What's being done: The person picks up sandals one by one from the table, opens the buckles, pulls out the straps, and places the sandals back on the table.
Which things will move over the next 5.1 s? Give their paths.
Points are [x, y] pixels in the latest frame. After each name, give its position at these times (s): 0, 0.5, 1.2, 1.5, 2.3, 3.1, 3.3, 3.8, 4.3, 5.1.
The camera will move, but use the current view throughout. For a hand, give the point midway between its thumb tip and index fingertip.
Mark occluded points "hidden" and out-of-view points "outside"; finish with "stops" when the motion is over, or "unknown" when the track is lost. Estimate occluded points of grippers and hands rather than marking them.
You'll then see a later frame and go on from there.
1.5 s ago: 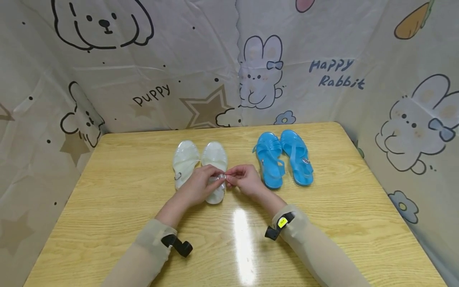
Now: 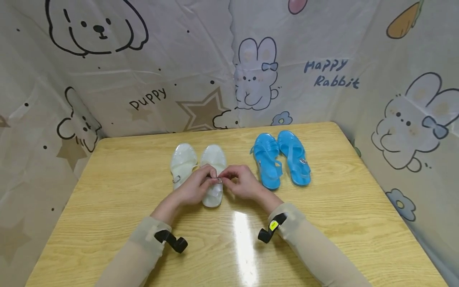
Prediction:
white jelly sandal: [213, 175] [213, 176] [212, 176] [212, 176] [213, 176] [213, 176] [213, 176] [215, 176] [222, 177] [237, 165]
left hand: [217, 180] [219, 179] [211, 180] [213, 179] [217, 178] [210, 175] [209, 176] [208, 170] [215, 166] [223, 157]
right hand: [219, 179] [218, 181] [215, 182] [213, 182] [219, 180] [220, 179] [219, 179] [222, 177] [229, 177] [245, 164]

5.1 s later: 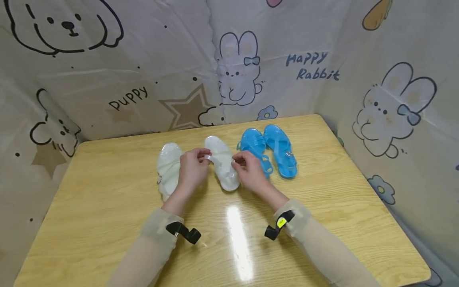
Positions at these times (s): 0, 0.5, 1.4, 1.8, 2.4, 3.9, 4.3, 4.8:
left hand: [209, 155] [213, 153] [183, 156] [167, 160] [159, 164] [162, 177] stops
right hand: [232, 160] [232, 159] [206, 156] [196, 157] [191, 158] [168, 164] [163, 167] [162, 172]

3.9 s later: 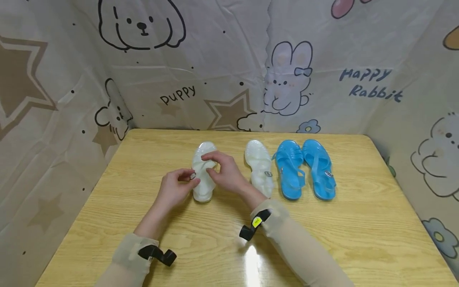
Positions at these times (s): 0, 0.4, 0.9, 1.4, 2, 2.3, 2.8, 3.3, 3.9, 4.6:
right hand: [206, 163] [201, 165] [198, 169] [197, 174] stops

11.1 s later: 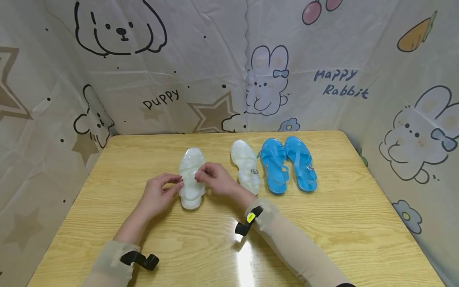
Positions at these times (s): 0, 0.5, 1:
right hand: [197, 175] [203, 169] [209, 166]

